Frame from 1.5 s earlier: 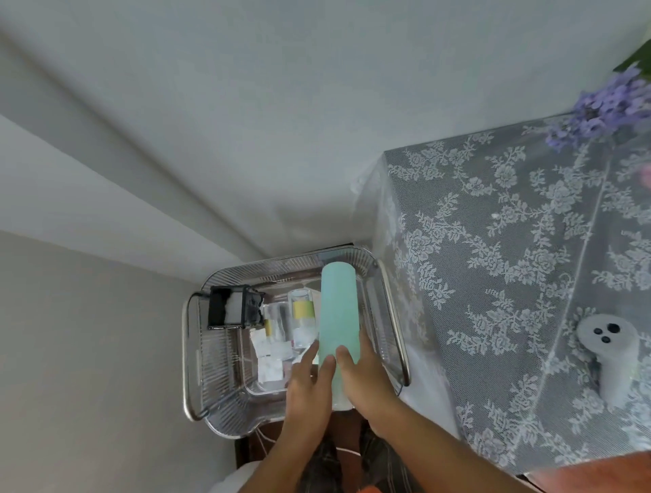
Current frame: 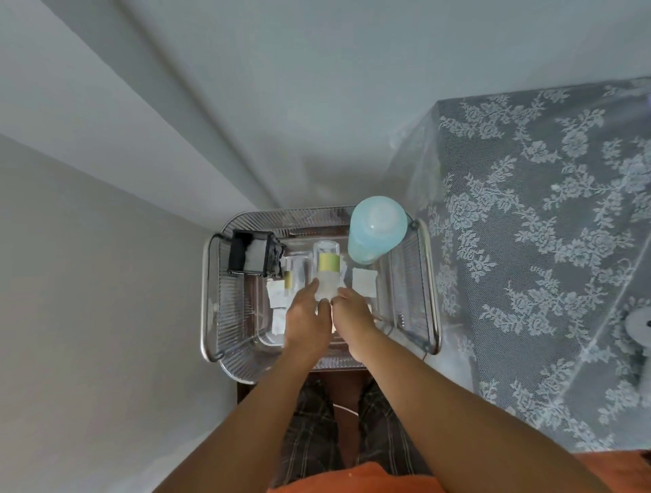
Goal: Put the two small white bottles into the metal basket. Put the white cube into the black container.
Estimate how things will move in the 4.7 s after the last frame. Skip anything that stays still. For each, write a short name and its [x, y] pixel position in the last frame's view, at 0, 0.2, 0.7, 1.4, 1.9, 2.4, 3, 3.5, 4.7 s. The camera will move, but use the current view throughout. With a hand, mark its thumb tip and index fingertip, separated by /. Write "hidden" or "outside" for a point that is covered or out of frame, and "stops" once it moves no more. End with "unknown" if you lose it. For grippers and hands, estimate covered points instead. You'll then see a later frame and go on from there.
small white bottle with yellow label: [328, 269] [329, 267] [334, 243] stops
small white bottle with yellow label: [294, 276] [294, 276] [298, 273] [303, 269] [307, 244] [300, 245] stops
white square cotton pad: [364, 283] [364, 283] [364, 283] [364, 283] [364, 283] [364, 283] [354, 276] [229, 261] hidden
left hand: [322, 299]/[315, 280] [318, 284]/[316, 268] [326, 247]/[328, 228] [301, 295]/[296, 276] [303, 239]/[299, 230] [315, 285]/[319, 273] [333, 290]/[327, 277] [303, 323]/[301, 314] [239, 255]/[243, 257]
right hand: [335, 305]/[329, 292] [338, 299]/[329, 288] [335, 268]/[333, 249] [311, 297]/[309, 283] [302, 274]/[299, 259] [356, 293]/[345, 281] [359, 280]/[354, 276] [247, 257]/[237, 260] [335, 325]/[323, 321]

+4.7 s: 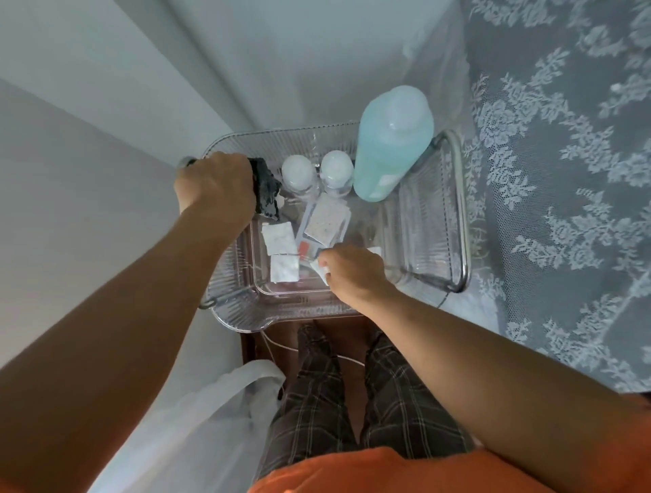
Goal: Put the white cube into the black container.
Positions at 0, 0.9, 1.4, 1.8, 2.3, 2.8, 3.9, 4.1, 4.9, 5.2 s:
white square cotton pad: [320, 268] [216, 189] [230, 187] [240, 186] hidden hidden hidden hidden hidden hidden
white square cotton pad: [279, 238] [279, 238] [276, 230] [273, 239] [244, 176] hidden hidden hidden hidden hidden
white square cotton pad: [285, 268] [285, 268] [285, 268] [285, 268] [285, 268] [285, 268] [294, 269] [285, 251] [238, 179] [236, 177]
white square cotton pad: [374, 251] [374, 251] [374, 251] [374, 251] [359, 257] [343, 264] [231, 190] [232, 188] hidden hidden
left hand: [225, 188]/[229, 190] [279, 274]/[278, 259] [275, 256]/[282, 236] [269, 243]/[268, 239] [231, 178]/[231, 172] [231, 198]/[250, 175] [280, 274]/[276, 262] [270, 255]/[265, 249] [272, 202]/[256, 189] [269, 204]/[250, 183]
right hand: [341, 269]/[328, 266] [224, 183]/[226, 183] [244, 178]/[244, 186] [339, 246]/[335, 248] [370, 255]/[360, 251] [352, 246]/[347, 250] [218, 173]/[227, 163] [303, 206]/[307, 188] [349, 258]/[347, 245] [353, 254]/[349, 242]

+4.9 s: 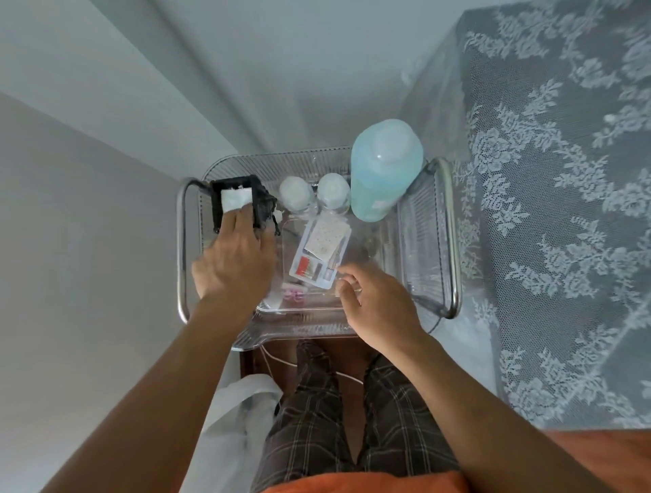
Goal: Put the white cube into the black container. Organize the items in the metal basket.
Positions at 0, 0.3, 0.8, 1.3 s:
left hand: [267, 223]/[252, 210] [265, 225]/[246, 204] [315, 219]/[285, 199] [315, 249]/[294, 221]
right hand: [342, 279]/[340, 265] [347, 275]/[344, 263] [374, 224]/[378, 198] [366, 252]/[372, 221]

